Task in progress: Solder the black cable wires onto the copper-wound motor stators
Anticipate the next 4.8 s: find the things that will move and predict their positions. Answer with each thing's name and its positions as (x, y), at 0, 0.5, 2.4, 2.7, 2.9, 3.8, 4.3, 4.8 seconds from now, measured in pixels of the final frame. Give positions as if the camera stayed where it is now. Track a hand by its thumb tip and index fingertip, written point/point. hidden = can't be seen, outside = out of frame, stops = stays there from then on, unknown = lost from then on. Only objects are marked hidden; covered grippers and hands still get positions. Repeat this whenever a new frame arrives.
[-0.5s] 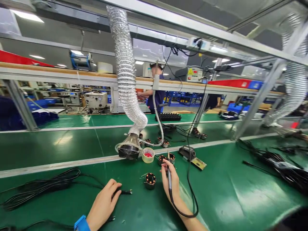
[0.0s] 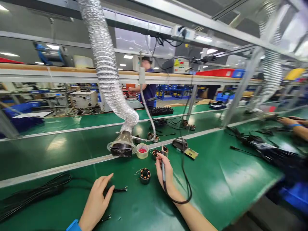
gray soldering iron: (163, 169) (164, 167) hidden hidden hidden (172, 166) (180, 165) (187, 164)
bunch of copper-wound stators: hidden hidden (108, 141) (106, 141) (104, 140) (65, 176) (129, 175) (151, 179)
left hand: (114, 186)/(115, 175) (110, 182)/(116, 180) (107, 144)/(111, 135) (105, 144)/(108, 136) (107, 140)/(106, 138) (60, 174)/(71, 169) (123, 175)/(129, 174) (148, 178)/(150, 176)

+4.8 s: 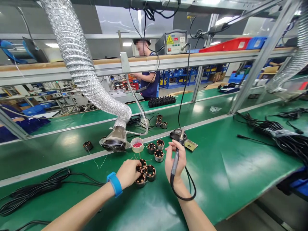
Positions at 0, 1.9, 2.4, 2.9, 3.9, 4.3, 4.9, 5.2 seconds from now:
gray soldering iron: (176, 158) hidden hidden (165, 163) (172, 161) (164, 162) (159, 184) (154, 191)
bunch of copper-wound stators: hidden (80, 147) (78, 148) (64, 147) (158, 167) hidden hidden hidden
copper-wound motor stator: hidden hidden hidden hidden hidden (155, 176) (150, 174) (144, 183)
thin silver solder wire: hidden hidden hidden hidden hidden (79, 143) (72, 139) (62, 138)
left hand: (138, 173)/(141, 170) (76, 140)/(76, 140) (79, 149)/(80, 145) (67, 145)/(63, 144) (155, 163)/(151, 162) (102, 164)/(101, 165) (102, 192)/(102, 190) (96, 208)/(94, 209)

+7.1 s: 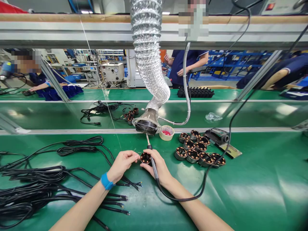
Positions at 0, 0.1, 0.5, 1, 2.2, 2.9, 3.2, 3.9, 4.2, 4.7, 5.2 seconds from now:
gray soldering iron: (153, 164) (152, 164) (153, 164) (154, 163) (147, 163) (150, 166) (145, 167) (159, 170) (156, 173) (155, 175) (156, 173)
copper-wound motor stator: (146, 158) (145, 159) (145, 159) (146, 159) (139, 159) (144, 161) (142, 160) (138, 159) stops
thin silver solder wire: (106, 103) (105, 103) (106, 105) (117, 103) (100, 103) (111, 103) (106, 104) stops
left hand: (140, 154)/(140, 160) (138, 153)/(138, 161) (139, 156)/(138, 163) (138, 183)/(136, 182) (134, 155)/(132, 158) (138, 160)/(134, 166) (135, 157)/(132, 161) (132, 154)/(130, 157) stops
right hand: (142, 165)/(143, 152) (142, 165)/(143, 153) (142, 165)/(143, 153) (142, 163)/(144, 152) (138, 157)/(140, 150) (140, 162)/(139, 154) (140, 161)/(135, 156) (147, 160)/(141, 158) (144, 164)/(138, 162) stops

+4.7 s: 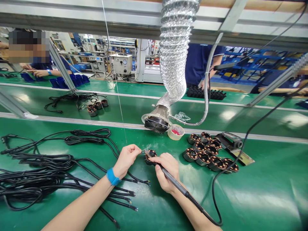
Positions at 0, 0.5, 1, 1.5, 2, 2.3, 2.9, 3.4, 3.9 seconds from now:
gray soldering iron: (169, 176) (170, 174) (173, 175) (173, 176) (159, 162) (156, 162) (158, 161) (158, 161) (182, 168)
left hand: (142, 150)/(140, 153) (142, 150)/(140, 154) (143, 150)/(139, 154) (143, 150)/(139, 154) (147, 151)/(144, 156) (148, 152)/(144, 158) (144, 153)/(141, 157) stops
right hand: (157, 165)/(150, 162) (157, 163)/(150, 161) (161, 163)/(153, 161) (160, 162)/(153, 159) (151, 153)/(147, 145) (150, 154)/(144, 147) (151, 155)/(147, 148) (150, 155)/(148, 146) (166, 157)/(159, 159)

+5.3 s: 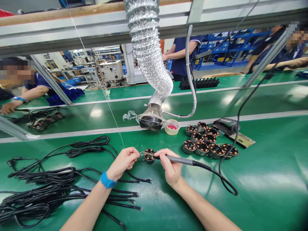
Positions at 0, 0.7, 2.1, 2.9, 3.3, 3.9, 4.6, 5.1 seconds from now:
gray soldering iron: (177, 160) (156, 159) (155, 160) (166, 161) (176, 168) (180, 164) stops
right hand: (161, 153)/(155, 156) (149, 154)/(144, 146) (148, 157)/(144, 147) (155, 153)/(152, 149) (161, 157)/(154, 162) (164, 154)/(156, 158) stops

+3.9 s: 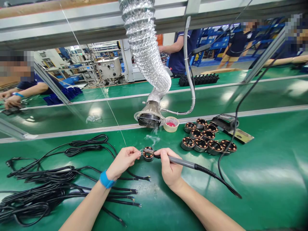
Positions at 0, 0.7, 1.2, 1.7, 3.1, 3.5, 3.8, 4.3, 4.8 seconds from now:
gray soldering iron: (178, 161) (178, 162) (179, 162) (178, 162) (186, 157) (190, 153) (164, 165) (162, 162) (156, 159)
bundled black power cable: (86, 145) (86, 145) (86, 145) (87, 145) (98, 144) (86, 147) stops
copper-wound motor stator: (148, 153) (148, 153) (148, 153) (148, 153) (137, 144) (136, 141) stops
copper-wound motor stator: hidden hidden hidden hidden hidden hidden hidden (155, 158) (147, 159)
thin silver solder wire: (107, 101) (106, 101) (104, 100) (105, 100) (111, 130) (108, 119) (106, 107) (105, 98) (106, 103)
left hand: (143, 151)/(139, 158) (143, 152)/(139, 157) (144, 154)/(138, 157) (143, 150)/(140, 154) (135, 152)/(131, 149) (132, 146)/(126, 147) (137, 148)/(140, 153) (152, 159)/(148, 167) (143, 151)/(139, 162)
right hand: (162, 151)/(154, 155) (162, 150)/(154, 154) (163, 150)/(155, 154) (163, 150)/(155, 154) (184, 150)/(177, 142) (191, 153)/(181, 144) (164, 164)/(155, 156) (153, 165)/(152, 153) (147, 165)/(146, 152)

